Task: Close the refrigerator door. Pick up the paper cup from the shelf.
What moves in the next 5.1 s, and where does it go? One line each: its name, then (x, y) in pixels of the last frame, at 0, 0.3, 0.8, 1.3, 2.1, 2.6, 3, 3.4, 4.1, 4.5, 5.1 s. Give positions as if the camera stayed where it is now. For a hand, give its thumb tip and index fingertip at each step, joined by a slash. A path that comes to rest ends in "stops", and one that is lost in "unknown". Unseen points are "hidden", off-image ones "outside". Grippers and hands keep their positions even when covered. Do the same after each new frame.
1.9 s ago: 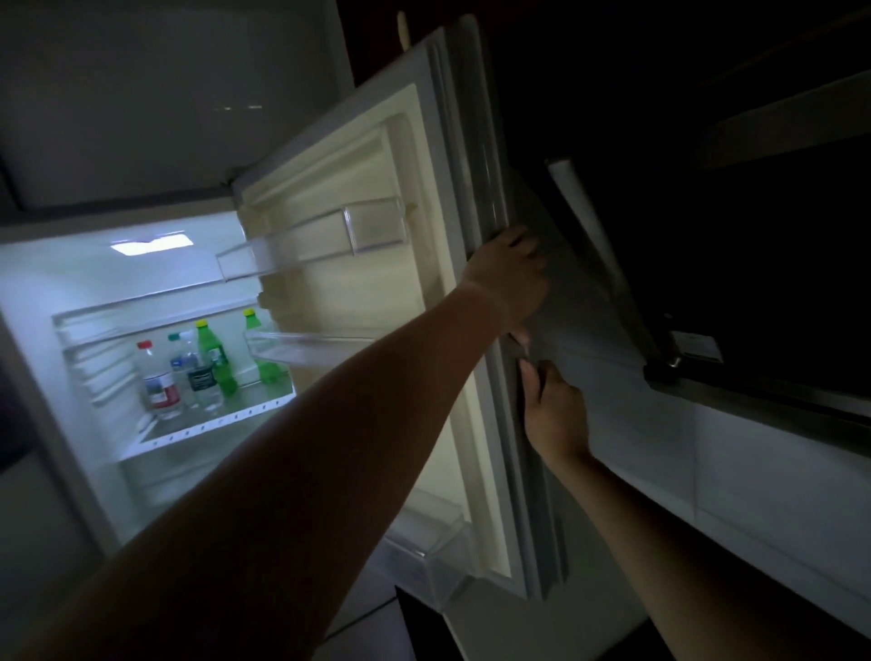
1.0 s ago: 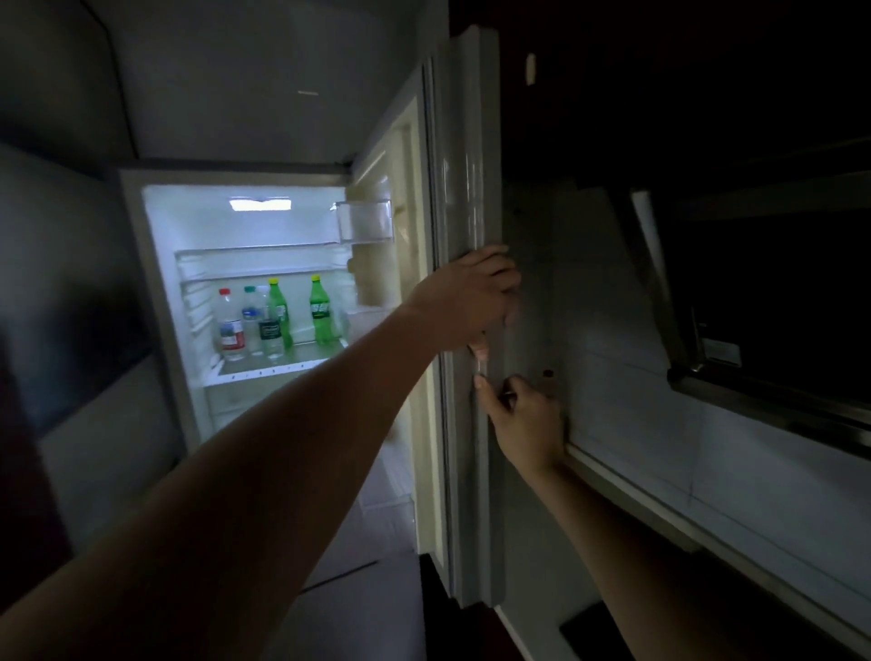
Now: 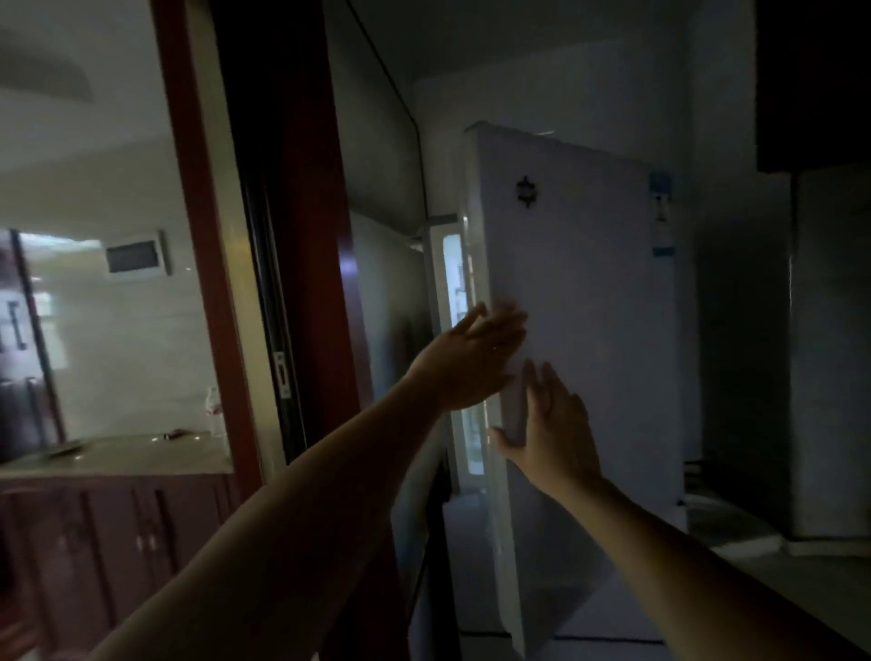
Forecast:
white refrigerator door: (578, 368) (570, 364) (542, 355) (520, 359) (532, 338) (516, 347) (516, 347) (516, 347) (516, 347) hidden hidden
left hand: (508, 378)/(515, 333) (485, 354)/(488, 314) (457, 349)/(461, 315) (446, 335)/(446, 310) (450, 334)/(447, 312) (456, 341)/(448, 311) (486, 419)/(481, 424) (549, 499)/(546, 500) (828, 594)/(833, 599) outside unknown
right hand: (490, 427)/(535, 360) (461, 422)/(494, 364) (435, 405)/(465, 358) (453, 383)/(475, 330) (476, 379)/(486, 333) (473, 359)/(481, 325) (532, 414)/(534, 406) (629, 509)/(636, 501) outside outside unknown

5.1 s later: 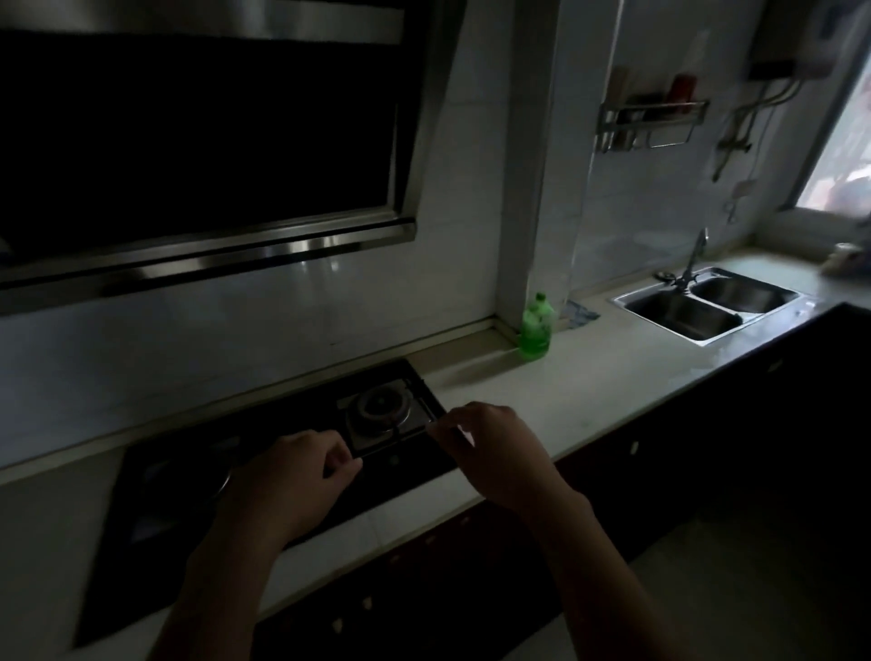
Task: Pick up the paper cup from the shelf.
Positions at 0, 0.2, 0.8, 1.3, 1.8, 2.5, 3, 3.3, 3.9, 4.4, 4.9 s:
left hand: (361, 453)/(351, 461) (457, 439)/(447, 447) (621, 345)/(603, 350) (666, 296)/(656, 298) (751, 253)/(745, 244) (754, 207)/(748, 208) (762, 195)/(757, 197) (763, 181)/(758, 182) (732, 148)/(727, 150) (712, 121)/(708, 120) (695, 98)/(682, 95)
right hand: (435, 428)/(433, 432) (530, 419)/(528, 424) (668, 360)/(666, 359) (723, 306)/(723, 305) (795, 258)/(792, 255) (802, 203)/(798, 205) (782, 200)/(776, 199) (787, 181)/(777, 180) (755, 143)/(748, 142) (723, 83)/(721, 67) (692, 91)/(690, 74)

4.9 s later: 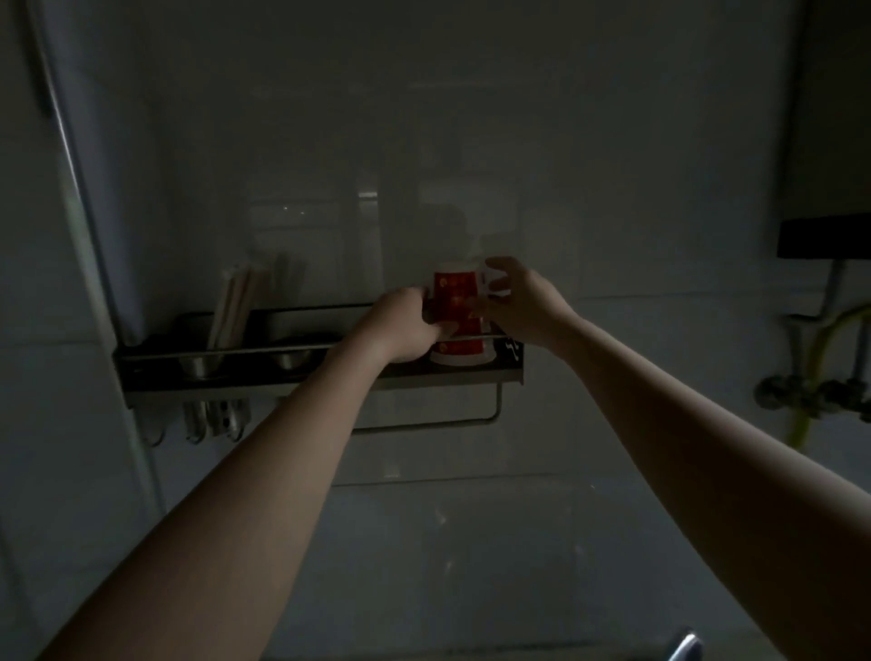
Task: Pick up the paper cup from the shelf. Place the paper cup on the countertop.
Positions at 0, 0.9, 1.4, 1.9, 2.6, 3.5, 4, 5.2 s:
red paper cup: (461, 313) (457, 254) (514, 428) outside outside outside outside outside
left hand: (463, 321)/(450, 310) (465, 286)/(429, 221) (523, 484)/(487, 383) outside outside outside outside outside
right hand: (464, 302)/(487, 260) (468, 236)/(501, 191) (522, 399)/(522, 326) outside/(479, 581) outside outside outside outside

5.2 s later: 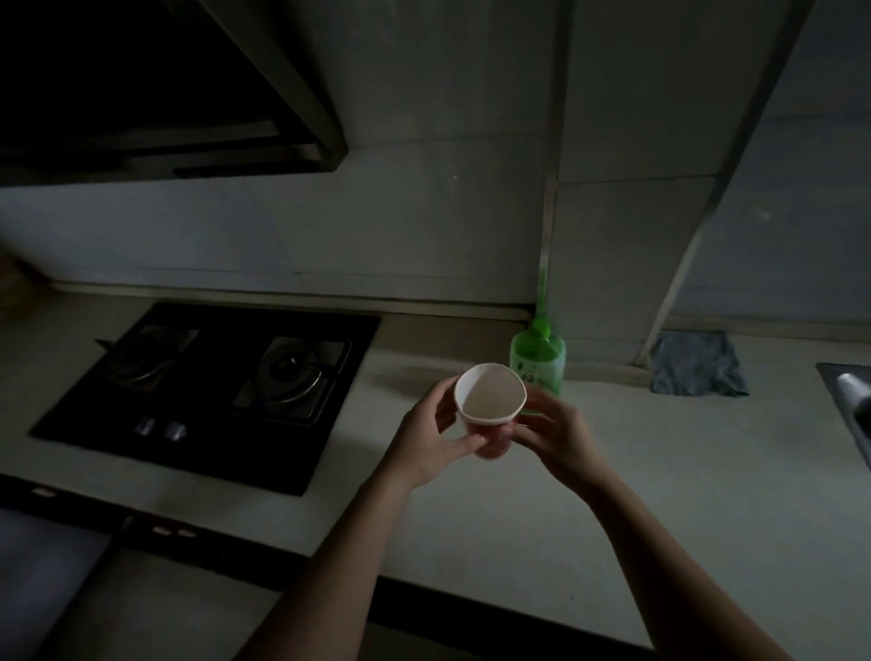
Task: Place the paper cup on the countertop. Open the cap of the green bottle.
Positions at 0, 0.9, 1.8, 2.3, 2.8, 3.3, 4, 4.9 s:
red paper cup: (490, 406) (416, 410) stops
green plastic bottle: (538, 358) (538, 358) (538, 358) (538, 358) (538, 358) (538, 358) (536, 377) (449, 399)
green bottle cap: (542, 326) (542, 326) (542, 326) (542, 326) (542, 326) (542, 326) (543, 345) (470, 358)
left hand: (484, 444)/(464, 384) (409, 440)/(407, 389) (417, 431)/(415, 389) (412, 438)/(411, 393) (433, 349)/(432, 327) (513, 382)/(507, 332) (543, 398)/(528, 356) (457, 430)/(442, 369)
right hand: (500, 433)/(511, 395) (415, 439)/(438, 399) (432, 427)/(444, 398) (428, 431)/(446, 401) (513, 402)/(524, 380) (556, 390)/(582, 364) (547, 392)/(556, 373) (472, 432)/(472, 406)

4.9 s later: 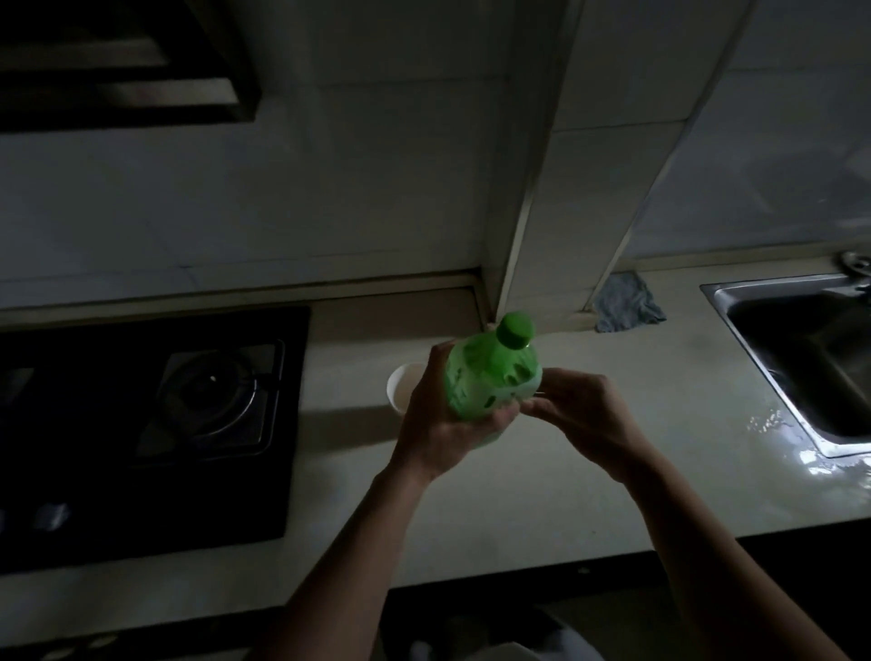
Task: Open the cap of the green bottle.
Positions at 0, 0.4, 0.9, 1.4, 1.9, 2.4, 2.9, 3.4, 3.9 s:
green plastic bottle: (487, 379) (410, 414) (370, 445) (332, 391) (317, 378) (324, 374) (331, 382) (345, 368) (345, 362)
green bottle cap: (514, 328) (419, 351) (385, 378) (357, 339) (345, 339) (362, 331) (370, 337) (376, 324) (382, 319)
left hand: (513, 409)/(474, 348) (439, 455)/(391, 381) (403, 484)/(355, 418) (347, 430)/(322, 369) (327, 417)/(307, 355) (341, 408)/(315, 340) (341, 423)/(335, 349) (359, 407)/(340, 342) (365, 397)/(337, 333)
right hand: (523, 407)/(513, 380) (441, 430)/(427, 410) (407, 463)/(397, 438) (364, 375)/(362, 351) (340, 328)/(350, 329) (345, 305)/(381, 346) (355, 317)/(391, 353) (370, 289)/(383, 334) (359, 303)/(392, 343)

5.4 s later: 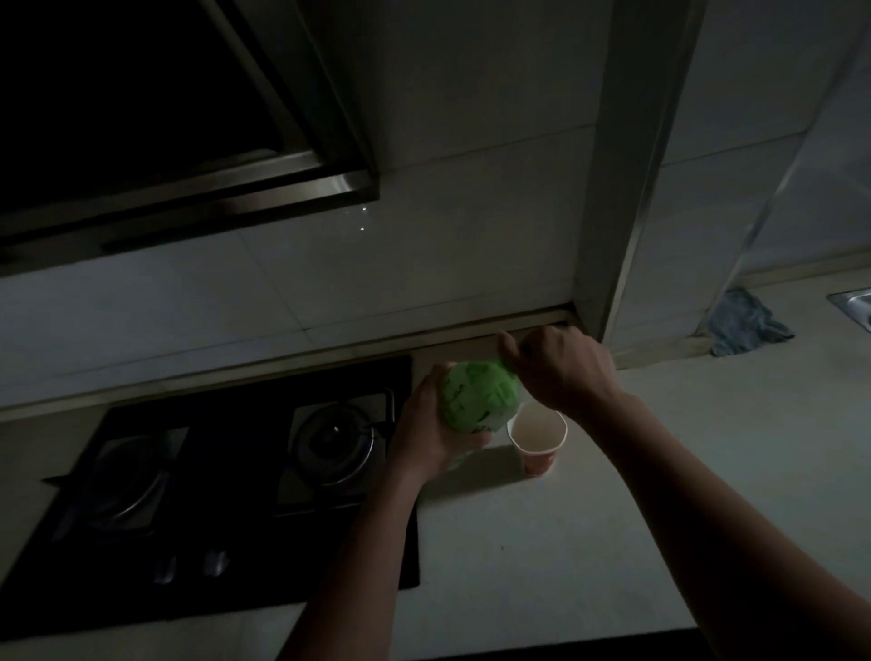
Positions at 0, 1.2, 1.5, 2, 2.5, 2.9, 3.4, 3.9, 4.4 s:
right hand: (499, 334)/(535, 374) (502, 345)/(527, 371) (501, 347)/(519, 354) (503, 350)/(509, 350) (509, 353)/(502, 347) (511, 348)/(511, 346) (513, 344)/(511, 337) (509, 358)/(501, 334) (506, 367)/(497, 338)

